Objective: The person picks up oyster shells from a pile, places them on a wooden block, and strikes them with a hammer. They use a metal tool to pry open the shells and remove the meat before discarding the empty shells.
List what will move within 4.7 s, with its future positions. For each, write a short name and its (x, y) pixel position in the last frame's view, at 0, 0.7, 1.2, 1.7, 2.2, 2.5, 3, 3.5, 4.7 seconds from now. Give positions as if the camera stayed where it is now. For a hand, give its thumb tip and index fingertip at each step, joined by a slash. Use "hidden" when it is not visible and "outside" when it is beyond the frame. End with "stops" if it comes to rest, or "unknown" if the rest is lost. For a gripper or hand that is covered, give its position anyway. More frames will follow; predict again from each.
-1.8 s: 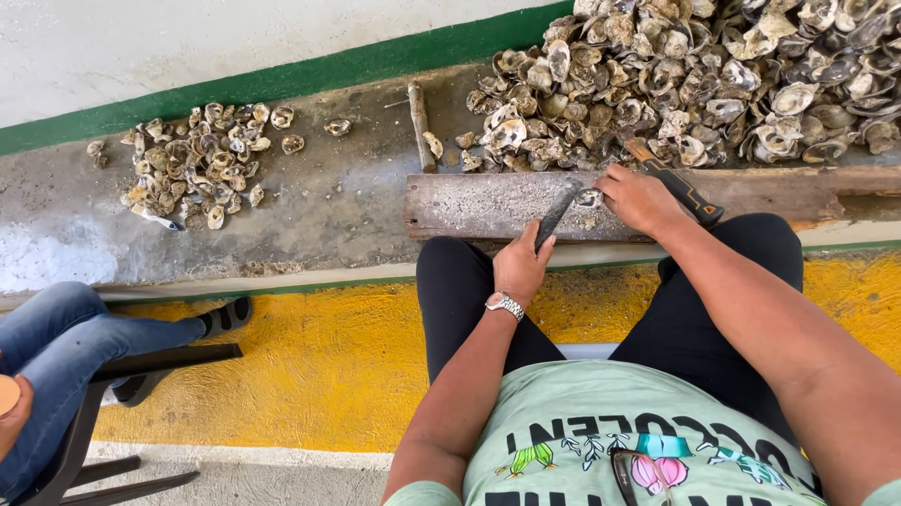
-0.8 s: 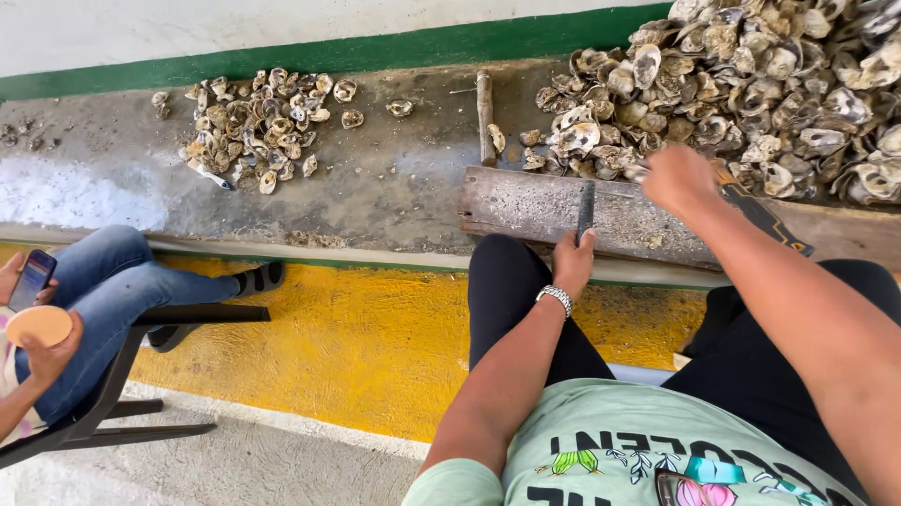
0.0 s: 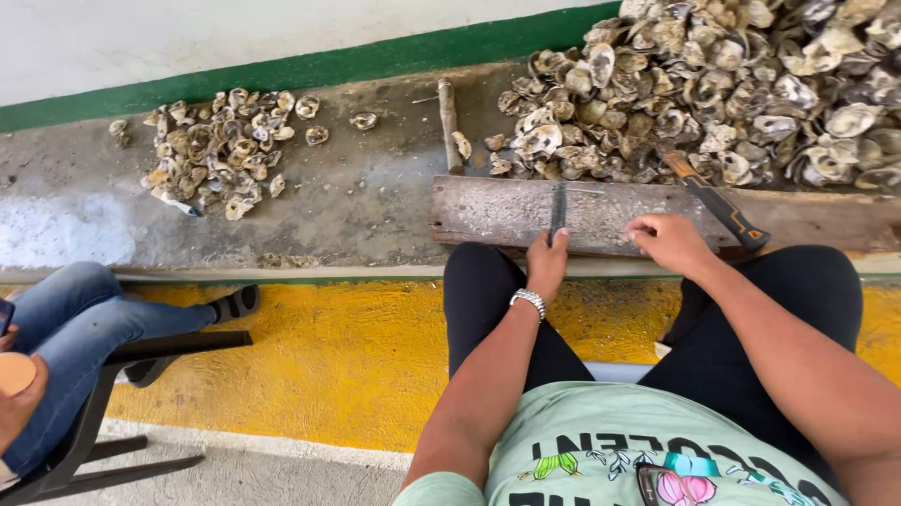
dark metal prying tool: (558, 212) (559, 213) (558, 209) (559, 207) (554, 205) (556, 208) (559, 211) (557, 205) (576, 209)
hammer with orange and black handle: (712, 198) (712, 198) (712, 198) (712, 198) (712, 198) (712, 198) (712, 198) hidden (685, 209)
small pale oyster shell: hidden hidden (573, 139) (586, 129) (638, 151) hidden hidden hidden hidden
round grey oyster shell: hidden hidden hidden hidden hidden hidden (600, 95) (608, 147) (632, 212)
left hand: (565, 230)/(565, 242) (565, 229)/(564, 242) (563, 228)/(563, 242) (565, 225)/(562, 232) (559, 222)/(555, 228) (563, 226)/(556, 231) (566, 228)/(562, 240) (563, 222)/(558, 232) (578, 232)/(560, 223)
right hand: (631, 235)/(625, 230) (606, 175)/(600, 167) (572, 138)/(570, 131) (607, 128)/(603, 127) (651, 146)/(645, 150) (611, 129)/(612, 132) (585, 151)/(583, 132) (629, 151)/(622, 153) (678, 227)/(675, 231)

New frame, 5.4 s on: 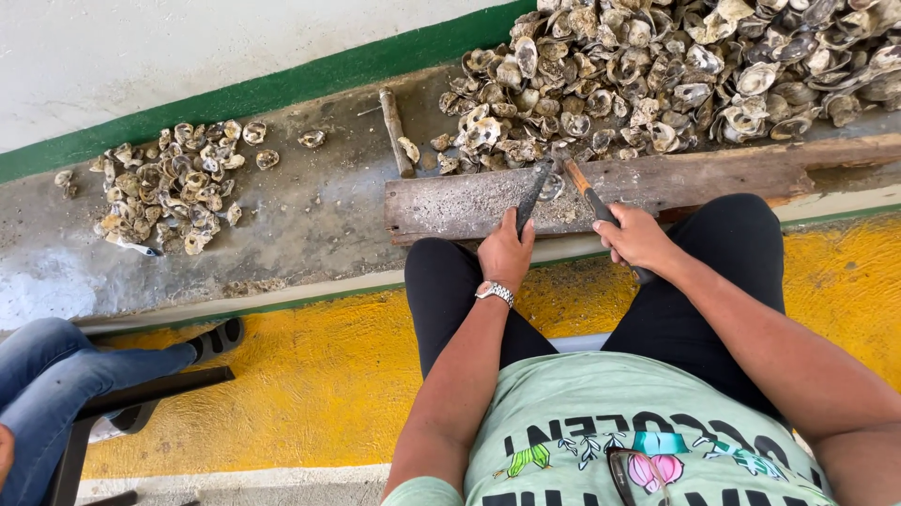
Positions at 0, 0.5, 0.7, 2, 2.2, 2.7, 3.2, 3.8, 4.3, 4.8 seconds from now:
dark metal prying tool: (531, 200) (542, 189) (548, 190) (550, 192) (550, 192) (549, 196) (548, 194) (520, 200) (528, 197) (543, 198)
hammer with orange and black handle: (595, 202) (614, 209) (616, 221) (613, 225) (608, 226) (610, 227) (606, 226) (616, 162) (603, 146) (599, 158)
round grey oyster shell: (550, 187) (550, 187) (550, 187) (550, 187) (550, 187) (550, 187) (550, 187) (550, 187) (553, 181) (570, 180)
left hand: (531, 222)/(513, 209) (539, 213)/(523, 205) (544, 214)/(525, 200) (545, 219)/(525, 202) (546, 218)/(526, 206) (546, 220)/(526, 203) (546, 220)/(526, 212) (526, 217)/(518, 220) (534, 220)/(522, 216) (547, 222)/(532, 210)
right hand: (597, 226)/(601, 233) (616, 238)/(617, 240) (617, 247)/(617, 244) (616, 254)/(618, 227) (612, 256)/(612, 234) (614, 256)/(611, 231) (614, 257)/(611, 234) (621, 187)/(636, 170) (583, 174)/(597, 154) (574, 185)/(586, 184)

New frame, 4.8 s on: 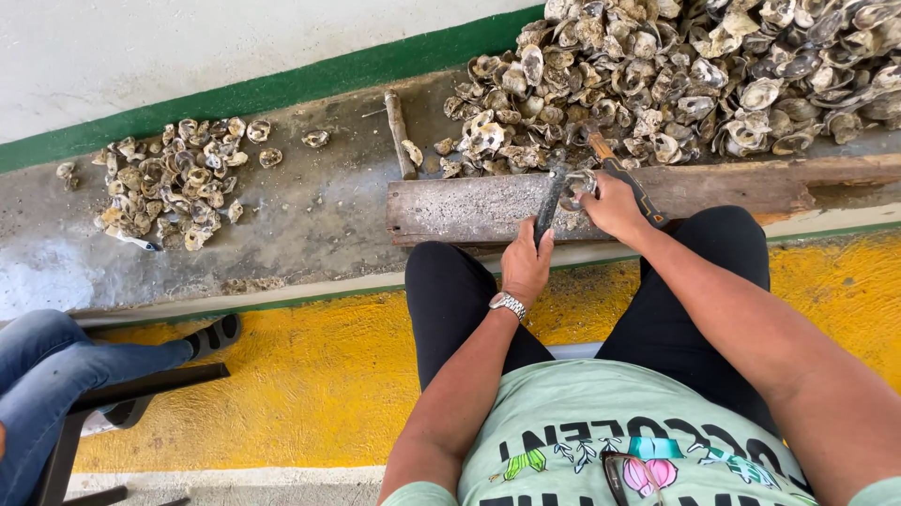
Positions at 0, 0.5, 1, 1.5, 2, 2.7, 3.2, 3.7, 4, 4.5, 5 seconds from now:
dark metal prying tool: (548, 207) (544, 202) (511, 204) (519, 211) (517, 235) (512, 209) (512, 210) (513, 209) (508, 208) stops
round grey oyster shell: (576, 190) (579, 186) (585, 181) (534, 189) hidden hidden hidden hidden hidden hidden hidden
white oval oyster shell: (532, 63) (532, 63) (532, 63) (532, 63) (532, 63) (532, 63) (531, 65) (534, 83) (560, 158) (573, 169) (570, 184)
left hand: (550, 230)/(536, 219) (545, 228)/(532, 218) (520, 226)/(511, 233) (527, 229)/(523, 239) (528, 230)/(520, 240) (520, 226)/(518, 234) (521, 227)/(516, 232) (521, 225)/(514, 229) (518, 223)/(513, 230) (515, 225)/(508, 227) (514, 229)/(505, 231)
right hand: (579, 194)/(590, 194) (586, 195)/(584, 194) (596, 182)/(600, 153) (543, 179)/(552, 177) (491, 209)/(486, 211) (554, 138)/(549, 139) (530, 99)/(537, 76) (538, 121)/(550, 85) (566, 200)/(573, 160) (575, 210)/(585, 170) (578, 209)/(577, 190)

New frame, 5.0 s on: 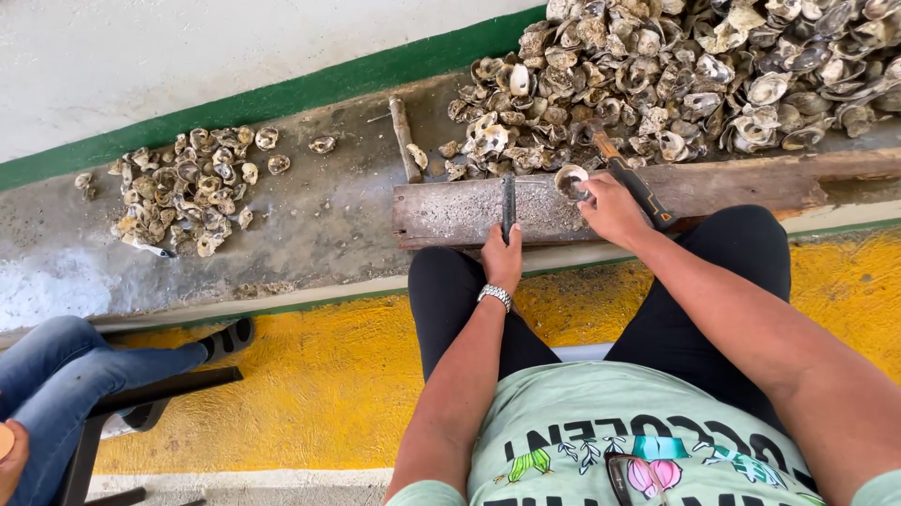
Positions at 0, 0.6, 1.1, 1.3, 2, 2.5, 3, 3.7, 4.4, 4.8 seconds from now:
dark metal prying tool: (508, 208) (508, 208) (507, 207) (506, 207) (525, 202) (534, 207) (531, 209) (541, 202) (556, 184) (561, 181)
hammer with orange and black handle: (629, 179) (629, 179) (624, 171) (623, 169) (645, 195) (638, 204) (632, 208) (615, 216) (637, 207) (628, 212)
left hand: (517, 225)/(508, 228) (517, 225)/(507, 226) (516, 224)/(508, 226) (516, 223)/(506, 225) (531, 224)/(515, 217) (536, 230)/(520, 222) (533, 231)/(514, 222) (540, 226)/(522, 212) (550, 210)/(533, 194) (555, 211)/(536, 195)
right hand: (580, 205)/(580, 186) (585, 204)/(580, 184) (625, 199)/(644, 162) (626, 195)/(646, 166) (634, 222)/(639, 222) (621, 228)/(626, 229) (619, 232)/(619, 219) (610, 246)/(611, 236) (633, 235)/(632, 224) (637, 245)/(633, 224)

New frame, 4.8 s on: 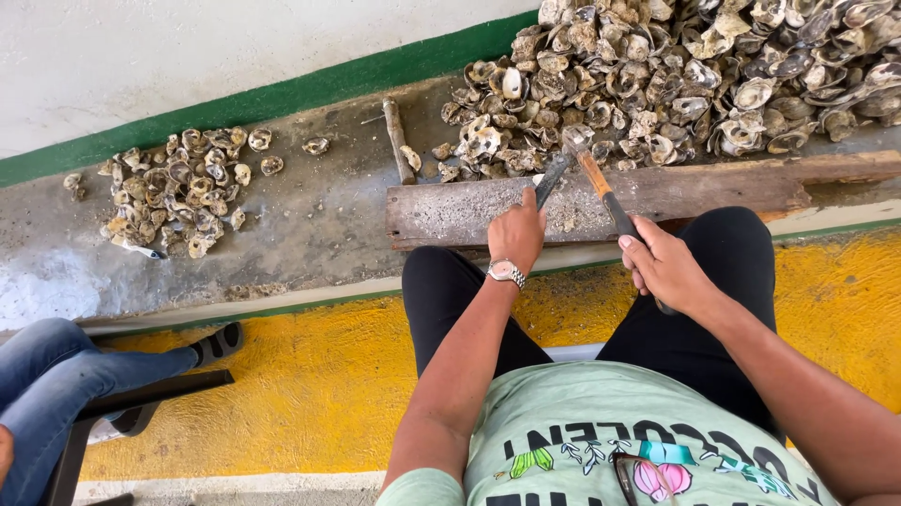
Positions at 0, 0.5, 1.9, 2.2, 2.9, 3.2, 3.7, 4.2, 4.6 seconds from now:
dark metal prying tool: (549, 181) (549, 182) (550, 183) (549, 186) (518, 207) (523, 213) (535, 210) (530, 206) (478, 203)
hammer with orange and black handle: (614, 208) (608, 210) (602, 214) (604, 214) (622, 175) (611, 161) (617, 169) stops
white oval oyster shell: (542, 184) (542, 184) (542, 184) (542, 184) (544, 199) (553, 189) (568, 188) (570, 185) (577, 182)
left hand: (544, 211)/(525, 195) (544, 209)/(525, 201) (545, 214)/(527, 204) (544, 216)/(526, 202) (524, 226)/(515, 230) (530, 233)/(517, 226) (543, 232)/(530, 221) (537, 231)/(525, 218) (492, 222)/(482, 215)
right hand: (623, 242)/(619, 222) (616, 241)/(614, 216) (609, 249)/(607, 222) (610, 249)/(607, 225) (626, 196)/(637, 184) (591, 187)/(607, 162) (576, 188)/(569, 184) (577, 185)/(575, 188) (597, 177)/(571, 167)

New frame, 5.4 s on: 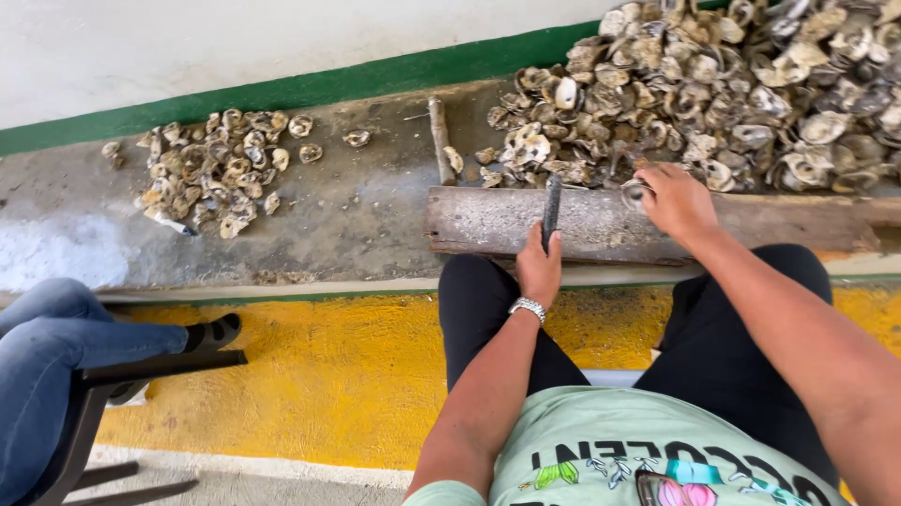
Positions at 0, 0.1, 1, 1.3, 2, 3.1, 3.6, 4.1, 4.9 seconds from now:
hammer with orange and black handle: (695, 185) (695, 185) (695, 185) (695, 185) (695, 185) (695, 185) (695, 185) (695, 185) (678, 205)
grey-white oyster shell: (752, 136) (752, 136) (752, 136) (752, 136) (752, 136) (755, 135) (624, 183) (597, 190) (597, 190)
right hand: (644, 192)/(639, 172) (641, 195)/(639, 177) (633, 203)/(625, 203) (628, 212)/(625, 210) (696, 157)/(686, 158) (753, 141)/(756, 138) (624, 188)/(623, 176) (628, 187)/(632, 172) (655, 209)/(653, 214)

